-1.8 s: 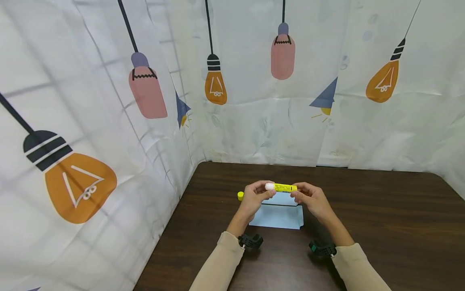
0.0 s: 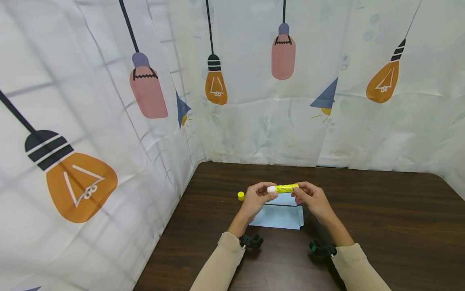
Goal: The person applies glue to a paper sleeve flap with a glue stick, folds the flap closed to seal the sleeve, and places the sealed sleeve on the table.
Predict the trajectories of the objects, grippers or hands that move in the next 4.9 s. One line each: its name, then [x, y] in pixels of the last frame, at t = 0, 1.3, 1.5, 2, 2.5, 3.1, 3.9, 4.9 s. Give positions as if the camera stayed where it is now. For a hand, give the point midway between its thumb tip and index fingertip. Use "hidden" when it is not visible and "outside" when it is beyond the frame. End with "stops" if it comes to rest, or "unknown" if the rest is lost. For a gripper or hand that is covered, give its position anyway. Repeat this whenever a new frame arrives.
yellow glue stick: [283, 188] [297, 182] [298, 182] [300, 181] [300, 181] [302, 183] stops
left hand: [271, 191] [269, 192] [272, 194] [276, 195] [279, 198] stops
right hand: [288, 190] [295, 182] [296, 182] [297, 181] [297, 180] [298, 181] [293, 182] [293, 185]

